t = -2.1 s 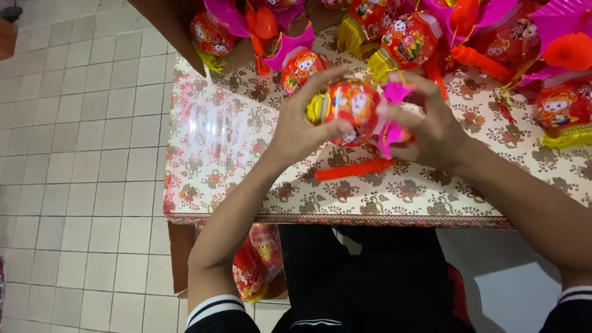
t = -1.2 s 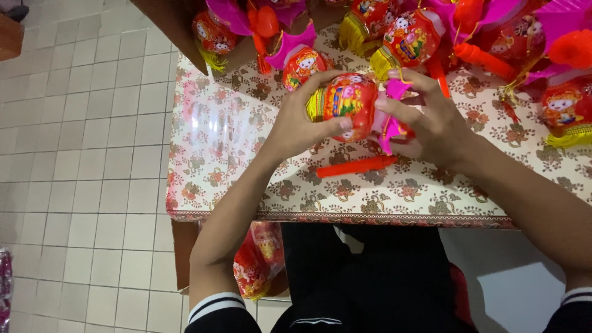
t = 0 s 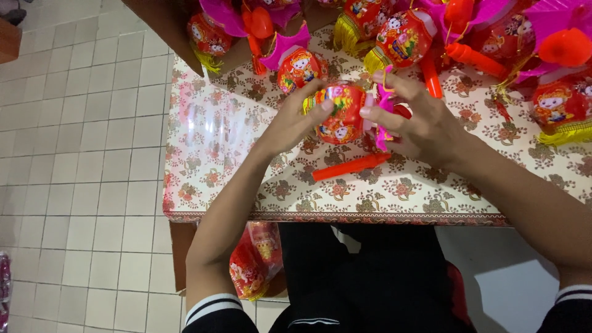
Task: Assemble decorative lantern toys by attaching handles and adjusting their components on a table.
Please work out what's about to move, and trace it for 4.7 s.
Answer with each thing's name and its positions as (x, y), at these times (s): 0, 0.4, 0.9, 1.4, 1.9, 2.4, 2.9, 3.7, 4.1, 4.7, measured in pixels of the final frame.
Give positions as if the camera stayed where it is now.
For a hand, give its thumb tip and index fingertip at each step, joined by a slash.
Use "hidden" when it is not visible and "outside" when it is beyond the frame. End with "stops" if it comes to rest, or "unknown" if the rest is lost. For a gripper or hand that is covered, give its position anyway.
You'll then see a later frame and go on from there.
red lantern body with yellow fringe: (340, 113) (347, 100) (330, 101) (328, 91) (310, 111) (312, 126) (319, 129) (325, 129) (325, 128) (341, 108)
pink lantern roof with heart ornament: (384, 111) (394, 102) (386, 106) (418, 97) (394, 96) (389, 102) (395, 82) (397, 76) (397, 88) (393, 108)
red plastic stick handle: (352, 166) (352, 166) (352, 166) (364, 166) (368, 167) (368, 168) (365, 162) (373, 157) (377, 173) (377, 173)
left hand: (327, 105)/(337, 93) (353, 133)/(344, 70) (321, 90)/(314, 80) (309, 86)/(313, 69) (282, 102)/(320, 71) (275, 113)/(333, 91) (283, 117)/(331, 95) (289, 118)/(335, 95) (291, 119)/(333, 94) (324, 97)/(335, 77)
right hand: (374, 127)/(368, 110) (377, 141)/(386, 74) (374, 134)/(373, 96) (401, 125)/(416, 63) (378, 123)/(380, 85) (397, 116)/(383, 99) (391, 96)/(418, 33) (389, 94)/(378, 76) (377, 95)/(385, 91) (382, 103)/(391, 102)

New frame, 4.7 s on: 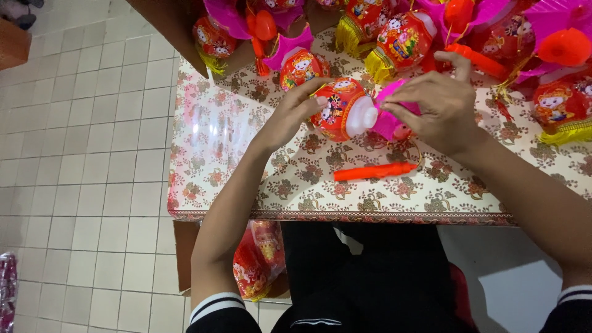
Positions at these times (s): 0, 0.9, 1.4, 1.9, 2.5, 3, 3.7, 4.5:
red lantern body with yellow fringe: (342, 109) (341, 97) (340, 95) (340, 93) (336, 91) (328, 88) (346, 100) (345, 99)
pink lantern roof with heart ornament: (394, 109) (395, 108) (399, 101) (396, 109) (411, 85) (412, 87) (393, 96) (388, 107)
left hand: (325, 98)/(337, 79) (342, 106)/(328, 69) (339, 104)/(325, 68) (339, 103)/(325, 67) (335, 103)/(323, 62) (329, 99)/(314, 60) (345, 115)/(336, 72) (344, 111)/(332, 71)
right hand: (383, 105)/(392, 104) (388, 97)/(388, 88) (420, 81)/(449, 76) (406, 93)/(430, 93) (431, 77)/(441, 88) (427, 78)/(439, 95) (406, 92)/(422, 104) (390, 104)/(382, 71)

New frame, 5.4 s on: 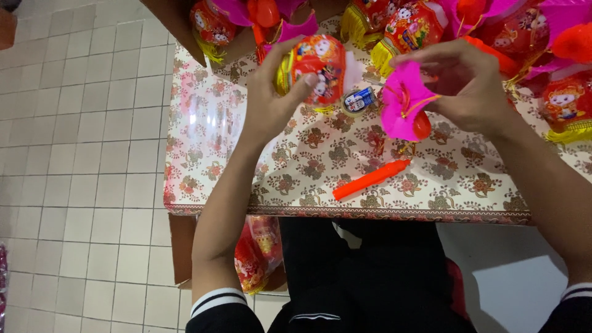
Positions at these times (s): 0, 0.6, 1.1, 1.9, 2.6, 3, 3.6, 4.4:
red lantern body with yellow fringe: (319, 70) (343, 88) (328, 77) (332, 82) (331, 83) (326, 80) (311, 84) (319, 92)
pink lantern roof with heart ornament: (405, 100) (390, 114) (373, 122) (375, 111) (378, 108) (374, 108) (374, 114) (373, 120)
red plastic stick handle: (372, 179) (364, 185) (334, 206) stops
left hand: (313, 79)/(306, 46) (341, 101)/(332, 55) (325, 87)/(317, 49) (327, 92)/(323, 52) (324, 95)/(322, 52) (318, 92)/(312, 50) (302, 104)/(302, 48) (307, 98)/(314, 64)
right hand: (407, 101)/(414, 57) (406, 115)/(392, 98) (403, 123)/(387, 118) (391, 112)/(369, 114) (385, 129)/(378, 118) (394, 115)/(401, 118) (396, 113)/(401, 119) (399, 118)/(401, 121)

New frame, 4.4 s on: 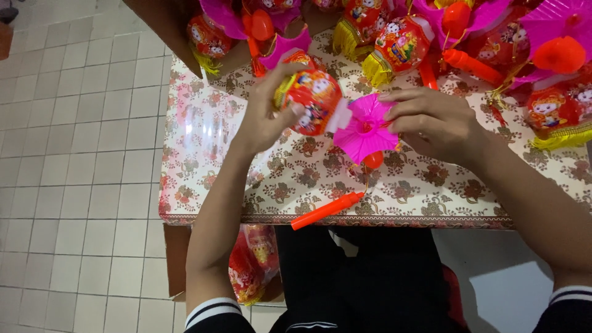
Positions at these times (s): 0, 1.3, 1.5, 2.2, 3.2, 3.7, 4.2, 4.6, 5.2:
red lantern body with yellow fringe: (313, 102) (343, 95) (346, 93) (344, 99) (350, 91) (352, 92) (342, 97) stops
pink lantern roof with heart ornament: (365, 129) (390, 88) (391, 88) (389, 92) (397, 92) (396, 94) (388, 98) (386, 102) (388, 105)
red plastic stick handle: (327, 211) (356, 172) (356, 173) (356, 173) (356, 164) (351, 173) (346, 166) (342, 173) (340, 160)
left hand: (301, 108)/(308, 75) (345, 122)/(324, 66) (347, 126)/(325, 72) (346, 137)/(326, 79) (343, 127)/(328, 62) (343, 131)/(338, 78) (332, 126)/(321, 70) (339, 134)/(334, 82) (332, 142)/(323, 74)
right hand: (389, 126)/(391, 129) (395, 106)/(399, 70) (394, 106)/(400, 73) (389, 113)/(398, 98) (405, 98)/(408, 94) (402, 99)/(402, 89) (396, 110)/(402, 97) (396, 108)/(400, 91) (392, 117)/(396, 108)

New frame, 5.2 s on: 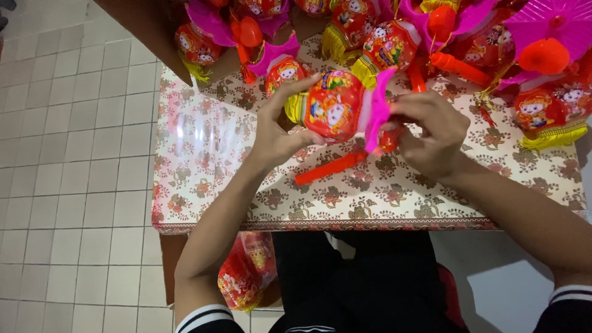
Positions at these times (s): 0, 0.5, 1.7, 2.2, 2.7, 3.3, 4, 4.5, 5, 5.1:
red lantern body with yellow fringe: (333, 105) (338, 99) (335, 109) (334, 106) (327, 122) (304, 102) (311, 108) (323, 140) (301, 112) (305, 112)
pink lantern roof with heart ornament: (378, 109) (383, 102) (379, 105) (376, 104) (363, 116) (327, 72) (283, 68) (342, 102) (289, 68) (293, 69)
red plastic stick handle: (331, 167) (332, 164) (332, 164) (332, 164) (347, 157) (333, 137) (361, 109) (359, 108) (357, 107) (352, 111)
left hand: (323, 148)/(312, 80) (321, 143)/(293, 58) (330, 150)/(319, 80) (327, 163)/(328, 84) (335, 161)/(329, 92) (331, 123)/(293, 67) (328, 134)/(292, 77) (356, 154)/(309, 98) (324, 130)/(257, 75) (324, 134)/(261, 72)
right hand: (383, 122)/(386, 112) (392, 107)/(396, 92) (382, 118)/(390, 101) (387, 107)/(387, 93) (372, 123)/(378, 108) (396, 134)/(386, 134) (357, 149)/(355, 148) (383, 145)/(387, 138) (377, 142)/(364, 151) (364, 151)/(354, 162)

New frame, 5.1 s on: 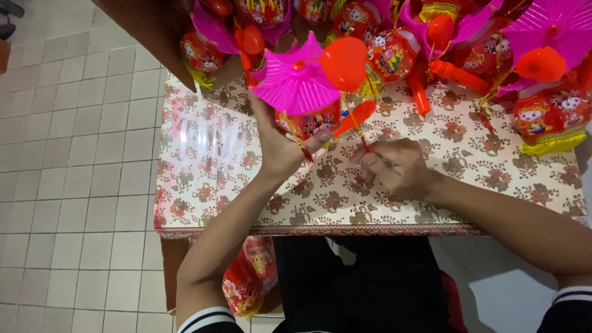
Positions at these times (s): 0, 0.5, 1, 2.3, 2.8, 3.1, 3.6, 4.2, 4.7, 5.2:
red lantern body with yellow fringe: (308, 118) (321, 141) (326, 146) (316, 163) (308, 169) (308, 173) (317, 169) (315, 140) (311, 127) (333, 138)
pink lantern roof with heart ornament: (296, 77) (318, 93) (320, 91) (317, 116) (315, 123) (322, 129) (335, 127) (314, 94) (301, 79) (313, 92)
red plastic stick handle: (354, 118) (362, 168) (340, 181) (286, 180) (278, 181) (277, 181) (285, 175) (288, 174) (309, 170) (340, 174)
left hand: (326, 141)/(265, 80) (334, 151)/(322, 95) (295, 152)/(310, 105) (281, 150)/(312, 127) (290, 139)/(316, 117) (298, 139)/(321, 116) (297, 142)/(316, 121) (283, 145)/(295, 126) (283, 139)/(307, 101) (317, 148)/(308, 106)
right hand: (366, 157)/(356, 167) (400, 128)/(401, 115) (358, 169)/(360, 171) (366, 155)/(377, 151) (348, 173)/(352, 170) (379, 137)/(371, 132) (400, 107)/(386, 127) (349, 152)/(339, 155) (349, 155)/(346, 171) (354, 150)/(336, 148)

